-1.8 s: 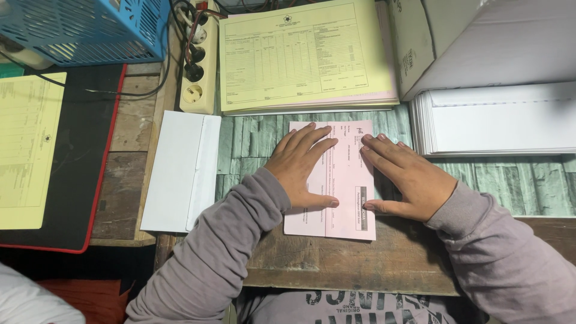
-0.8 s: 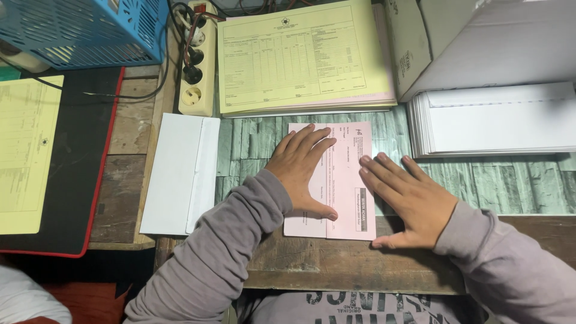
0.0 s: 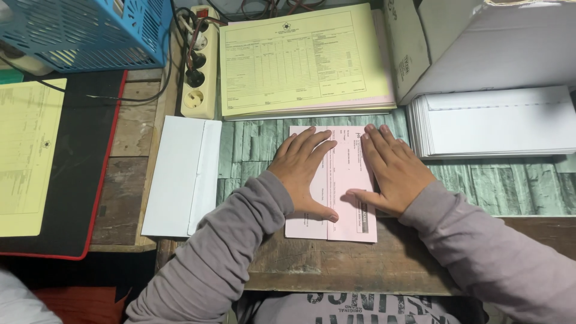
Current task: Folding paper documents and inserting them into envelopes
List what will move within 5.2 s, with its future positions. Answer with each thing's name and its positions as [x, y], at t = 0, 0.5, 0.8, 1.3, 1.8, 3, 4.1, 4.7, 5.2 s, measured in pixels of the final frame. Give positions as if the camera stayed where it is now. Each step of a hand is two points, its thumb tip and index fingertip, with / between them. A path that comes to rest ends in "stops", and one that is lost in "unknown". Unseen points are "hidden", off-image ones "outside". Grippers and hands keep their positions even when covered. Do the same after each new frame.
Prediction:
pink printed sheet: [333, 184] [333, 182] [338, 175] [348, 164] [323, 182] [346, 178] [342, 182] stops
left hand: [337, 222]/[336, 142] [341, 222]/[337, 139] [341, 218]/[338, 133] [264, 105]/[294, 135] [316, 161]/[295, 135] [344, 188]/[344, 155] [341, 192]/[341, 155] [343, 201]/[346, 154] [345, 202]/[346, 152]
right hand: [349, 198]/[364, 136] [365, 179]/[384, 127] [361, 187]/[379, 132] [398, 172]/[399, 165] [357, 190]/[349, 163] [364, 194]/[356, 156] [362, 207]/[357, 173] [361, 210]/[360, 159] [360, 208]/[355, 164]

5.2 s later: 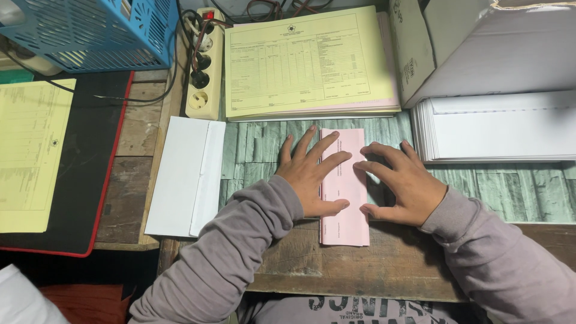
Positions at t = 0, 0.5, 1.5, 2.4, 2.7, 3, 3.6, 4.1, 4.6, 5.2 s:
pink printed sheet: [345, 187] [343, 187] [343, 189] [340, 193] [339, 189] [345, 191] [346, 191] [345, 228] [321, 218] [328, 185]
white envelope: [507, 125] [507, 125] [507, 125] [507, 125] [507, 125] [507, 125] [510, 127] [359, 177] [366, 195] [371, 143]
left hand: [346, 206]/[348, 155] [333, 207]/[345, 151] [330, 242]/[328, 138] [338, 180]/[324, 129] [351, 199]/[360, 154] [355, 207]/[360, 160] [350, 201]/[360, 181] [372, 184]/[350, 197] [329, 155]/[351, 153] [316, 151]/[327, 144]
right hand: [362, 211]/[358, 167] [348, 210]/[332, 193] [337, 214]/[315, 177] [367, 298]/[324, 280] [364, 257]/[334, 241] [454, 173]/[449, 149] [507, 155]/[502, 148] [371, 195]/[357, 186] [353, 177]/[352, 140] [389, 142]/[384, 109]

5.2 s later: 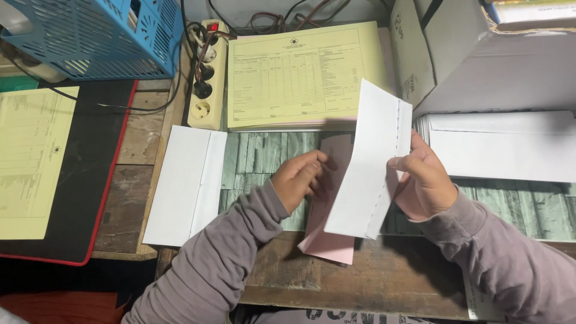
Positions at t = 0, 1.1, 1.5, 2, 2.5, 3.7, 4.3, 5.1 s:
pink printed sheet: [328, 200] [373, 234] [373, 234] [373, 234] [368, 189] [419, 171] [381, 151] [347, 165]
white envelope: [371, 160] [333, 182] [340, 174] [345, 176] [315, 161] [310, 153] [310, 147] [302, 149]
left hand: [316, 165]/[327, 159] [332, 171]/[321, 140] [340, 184]/[310, 125] [331, 193]/[315, 123] [308, 172]/[293, 116] [317, 166]/[279, 108] [320, 164]/[272, 106] [325, 166]/[274, 110]
right hand: [389, 160]/[384, 126] [356, 182]/[359, 151] [347, 180]/[351, 164] [352, 175]/[358, 164] [369, 194]/[344, 190] [496, 160]/[374, 137] [375, 167]/[369, 149] [362, 173]/[347, 165]

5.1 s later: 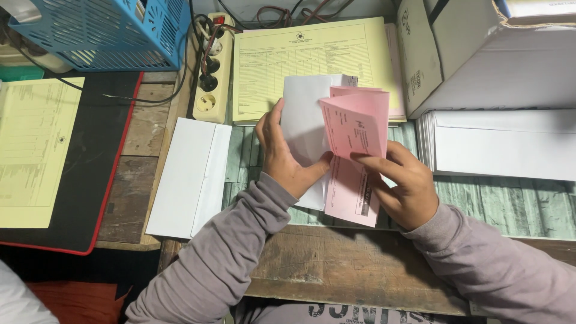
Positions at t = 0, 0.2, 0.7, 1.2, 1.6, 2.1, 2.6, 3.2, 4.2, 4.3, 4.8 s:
pink printed sheet: [356, 155] [370, 141] [367, 151] [368, 158] [371, 158] [374, 146] [367, 151] hidden hidden hidden hidden
white envelope: [310, 140] [312, 140] [314, 140] [319, 141] [320, 142] [329, 142] [331, 148] [340, 161] [333, 162] [332, 167] [346, 187]
left hand: [331, 158]/[281, 100] [332, 156]/[284, 101] [332, 158]/[285, 99] [338, 165]/[295, 99] [338, 165]/[289, 97] [334, 155]/[282, 101] [318, 148]/[299, 108] [340, 165]/[315, 117] [334, 163]/[307, 118] [336, 167]/[310, 117] [354, 206]/[353, 150]
right hand: [369, 165]/[354, 156] [362, 176]/[367, 133] [359, 177]/[365, 143] [361, 178]/[364, 125] [363, 178]/[368, 125] [367, 168]/[372, 123] [378, 160]/[391, 112] [365, 171]/[368, 128] [384, 150]/[358, 144] [367, 171]/[352, 151] [346, 196]/[342, 155]

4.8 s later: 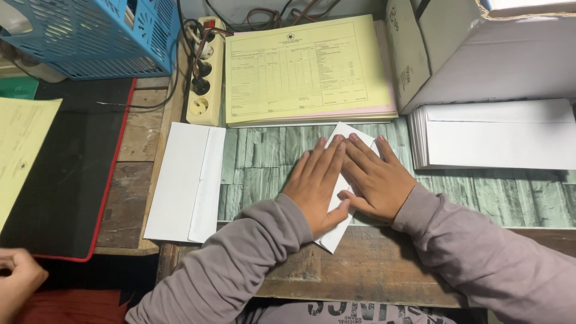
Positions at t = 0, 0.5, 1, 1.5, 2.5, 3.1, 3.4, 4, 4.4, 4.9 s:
white envelope: [339, 184] [345, 185] [337, 186] [329, 188] [308, 166] [433, 89] [500, 96] [437, 147] [429, 118] [298, 161]
left hand: [347, 202]/[344, 147] [354, 217]/[343, 163] [352, 214]/[326, 151] [333, 219]/[302, 150] [310, 194]/[289, 162] [365, 220]/[360, 198] [348, 252]/[340, 243] [354, 254]/[351, 245] [354, 251]/[351, 246] [299, 168]/[291, 145]
right hand: [340, 194]/[334, 153] [357, 171]/[346, 124] [349, 177]/[342, 131] [357, 165]/[353, 125] [336, 225]/[352, 136] [401, 181]/[424, 100] [428, 184]/[460, 103] [418, 180]/[463, 132] [401, 167]/[461, 112] [343, 182]/[338, 148]

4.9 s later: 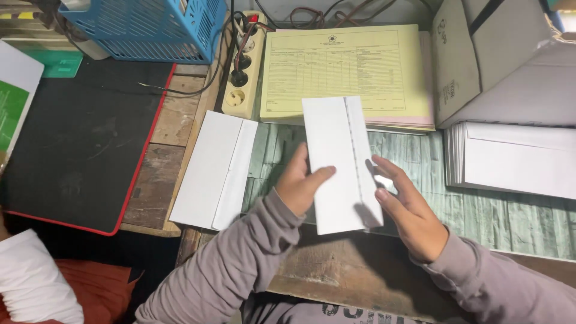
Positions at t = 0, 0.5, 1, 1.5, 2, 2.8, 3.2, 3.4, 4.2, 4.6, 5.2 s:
white envelope: [342, 165] [359, 191] [265, 176] [228, 176] [226, 171] stops
yellow printed form: [343, 72] [343, 72] [343, 72] [343, 72] [343, 72] [340, 72] [339, 79] [341, 90] [385, 115] [363, 171] [362, 170]
left hand: [336, 172]/[328, 147] [365, 218]/[322, 134] [272, 203]/[246, 122] [247, 186]/[216, 140] [210, 213]/[212, 173] [330, 125]/[342, 112] [329, 123]/[335, 115] [334, 128]/[341, 122] [337, 151]/[335, 128] [352, 174]/[355, 151] [350, 187]/[355, 153]
right hand: [380, 191]/[375, 156] [373, 198]/[348, 183] [377, 204]/[335, 198] [372, 199]/[337, 194] [370, 201]/[339, 196] [375, 198]/[370, 195] [376, 196]/[369, 192] [375, 195]/[369, 191] [420, 164]/[389, 136] [422, 171]/[373, 149] [381, 188]/[334, 210]

